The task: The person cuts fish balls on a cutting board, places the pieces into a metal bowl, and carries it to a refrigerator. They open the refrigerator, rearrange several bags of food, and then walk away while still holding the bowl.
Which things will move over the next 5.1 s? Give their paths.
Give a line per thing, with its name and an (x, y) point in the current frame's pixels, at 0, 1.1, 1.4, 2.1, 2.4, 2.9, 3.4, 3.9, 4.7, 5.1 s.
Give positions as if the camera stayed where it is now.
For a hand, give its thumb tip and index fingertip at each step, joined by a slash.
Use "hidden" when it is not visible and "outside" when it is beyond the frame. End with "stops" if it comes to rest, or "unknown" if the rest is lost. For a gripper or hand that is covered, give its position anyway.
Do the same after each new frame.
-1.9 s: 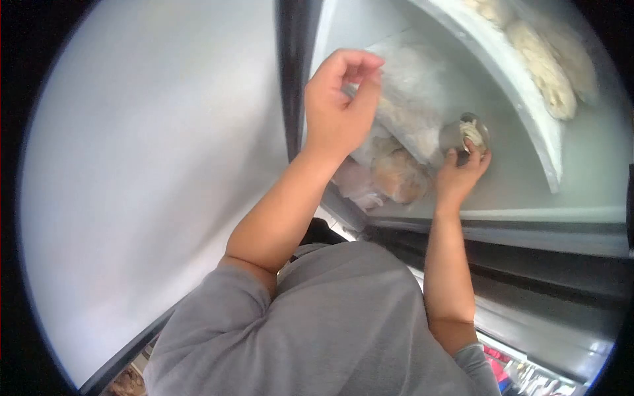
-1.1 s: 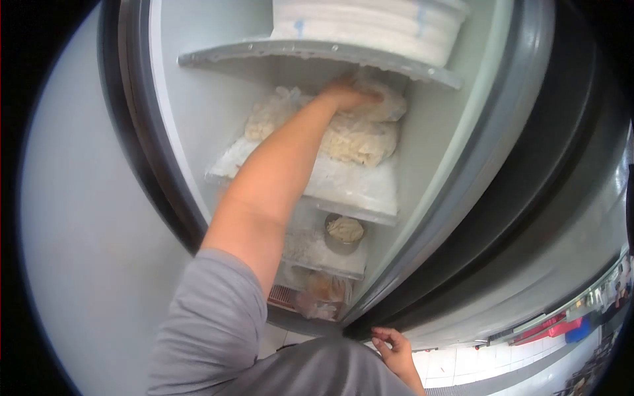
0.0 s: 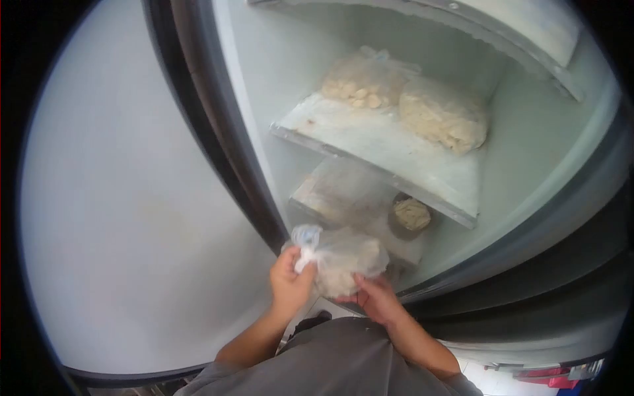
clear plastic bag of pale food strips: (342, 259) (316, 193) (317, 194) (336, 192) (342, 187) (339, 193) (327, 191) (323, 192) (312, 190) (301, 196)
left hand: (314, 257)/(308, 242) (336, 204)/(326, 195) (329, 203)/(319, 201) (328, 173)/(326, 170) (333, 176)/(321, 158) (321, 175)/(312, 163) (317, 175)/(312, 156) (280, 177)/(273, 163) (295, 182)/(296, 169) (271, 188)/(268, 171)
right hand: (356, 271)/(349, 258) (361, 177)/(357, 174) (363, 176)/(370, 163) (362, 151)/(368, 141) (376, 155)/(382, 146) (376, 176)/(379, 169) (346, 183)/(350, 177) (351, 191)/(353, 178) (323, 192)/(321, 183) (309, 199)/(309, 188)

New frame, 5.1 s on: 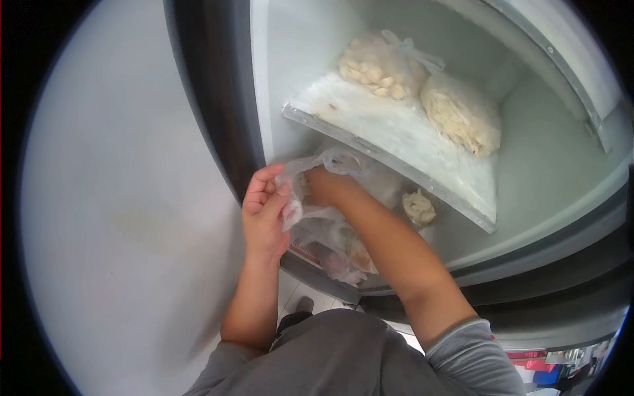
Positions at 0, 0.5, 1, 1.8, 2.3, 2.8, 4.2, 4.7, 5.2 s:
clear plastic bag of pale food strips: (312, 193) (321, 191) (314, 187) (336, 182) stops
handful of pale food strips: hidden hidden hidden (358, 169) (411, 206) (426, 206) hidden (424, 214) (427, 215)
left hand: (283, 186)/(278, 164) (283, 202)/(279, 179) (296, 215)/(279, 199) (355, 190)/(323, 151) (364, 206)/(355, 176) (431, 211)/(421, 178) (431, 187)/(428, 177) (418, 187)/(418, 179) (429, 199)/(426, 192)
right hand: (310, 192)/(309, 179) (309, 201)/(312, 179) (306, 189)/(310, 176) (375, 130)/(371, 130) (424, 186)/(402, 179) (443, 192)/(442, 185) (432, 200)/(435, 194) (414, 236)/(419, 229) (403, 241)/(405, 233)

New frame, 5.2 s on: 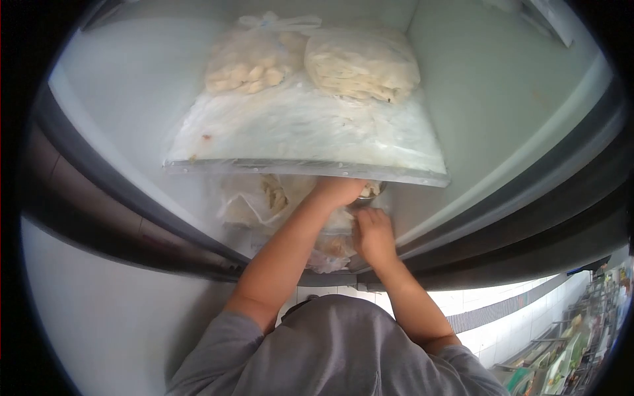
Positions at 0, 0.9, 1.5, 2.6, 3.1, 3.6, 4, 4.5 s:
clear plastic bag of pale food strips: (262, 200) (262, 200) (262, 200) (262, 200) (272, 205) (243, 207) (259, 210) (260, 244)
left hand: (365, 169)/(361, 161) (270, 196)/(265, 179) (261, 194)/(259, 175) (357, 168)/(354, 153) (242, 233)/(223, 215) (259, 233)/(255, 214) (280, 284)/(253, 264) (283, 227)/(229, 217)
right hand: (358, 223)/(356, 213) (352, 174)/(362, 159) (361, 216)/(372, 194) (376, 173)/(378, 166) (290, 193)/(280, 175) (267, 227)/(251, 200) (274, 225)/(261, 210) (218, 331)/(197, 330)

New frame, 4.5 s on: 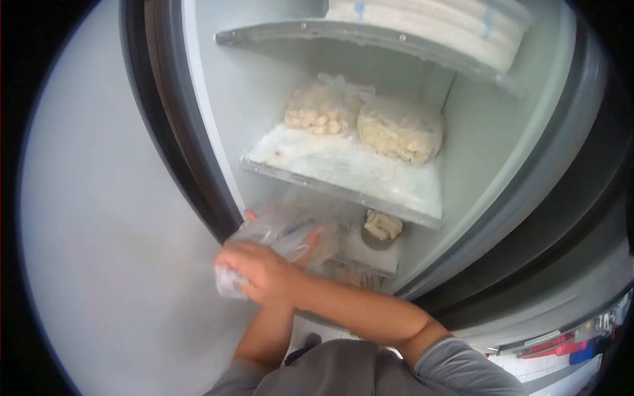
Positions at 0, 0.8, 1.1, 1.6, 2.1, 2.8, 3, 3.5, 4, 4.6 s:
clear plastic bag of pale food strips: (290, 238) (288, 291) (294, 322) (313, 359) (298, 392) (322, 356) (312, 355) (293, 313) (296, 219) (307, 215)
left hand: (311, 239)/(273, 217) (269, 271)/(263, 259) (285, 303)/(280, 289) (300, 341)/(292, 332) (275, 373)/(281, 369) (305, 356)/(303, 355) (292, 344)/(300, 339) (293, 364)/(309, 324) (321, 247)/(328, 223) (307, 230)/(300, 226)
right hand: (236, 272)/(223, 261) (281, 255)/(267, 219) (266, 301)/(258, 289) (265, 361)/(257, 355) (263, 371)/(267, 376) (293, 332)/(295, 332) (304, 342)/(301, 337) (320, 341)/(318, 337) (324, 243)/(328, 226) (314, 242)/(316, 238)

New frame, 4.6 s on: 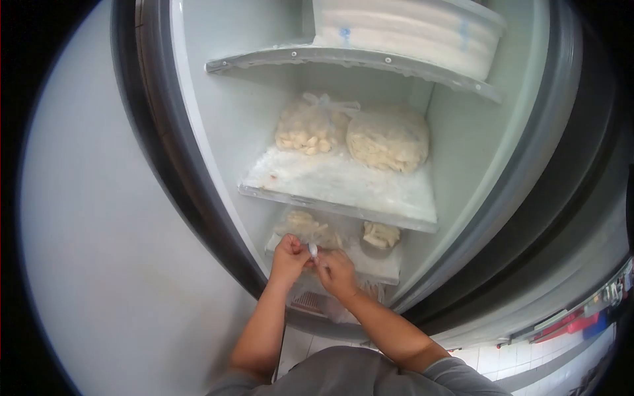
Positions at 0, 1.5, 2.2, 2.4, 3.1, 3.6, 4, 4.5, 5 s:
metal bowl of sliced fish balls: (379, 239) (379, 239) (374, 232) (374, 233) (371, 297) (452, 375) (466, 390) stops
clear plastic bag of pale food strips: (307, 233) (316, 126) (334, 99) (334, 99) hidden hidden hidden hidden hidden
handful of pale food strips: (381, 234) hidden hidden hidden (375, 292) (459, 374) (472, 385) stops
steel refrigerator door: (109, 247) (109, 247) (109, 247) (109, 247) (109, 247) (152, 322) (153, 315) (145, 301) (149, 310)
left hand: (309, 247)/(303, 244) (252, 323)/(238, 306) (286, 387)/(284, 384) outside/(286, 394) outside outside (309, 390)/(303, 385) outside/(287, 395) outside
right hand: (318, 258)/(319, 254) (344, 100)/(341, 104) (351, 229)/(378, 211) (352, 228)/(374, 214) (366, 307)/(373, 268) (450, 382)/(464, 353) (466, 391)/(481, 371) stops

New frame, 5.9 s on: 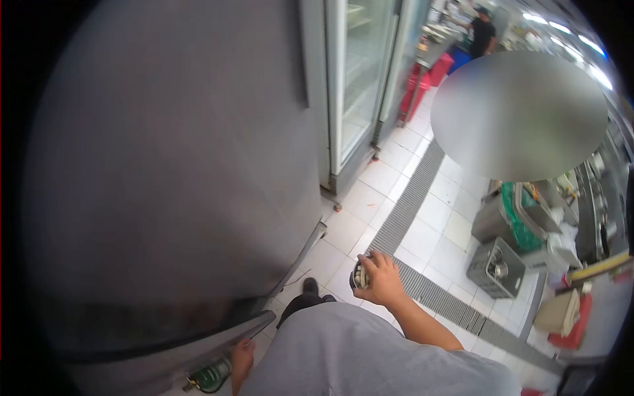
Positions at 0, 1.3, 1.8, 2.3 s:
metal bowl of sliced fish balls: (363, 275) (453, 284) (505, 302) (517, 361)
handful of pale food strips: (362, 275) (452, 286) (504, 303) (517, 361)
left hand: (252, 342)/(248, 338) (441, 282)/(438, 280) (499, 298)/(497, 295) (515, 358)/(514, 356)
right hand: (359, 288)/(362, 254) (441, 294)/(467, 274) (500, 305)/(519, 300) (522, 354)/(529, 366)

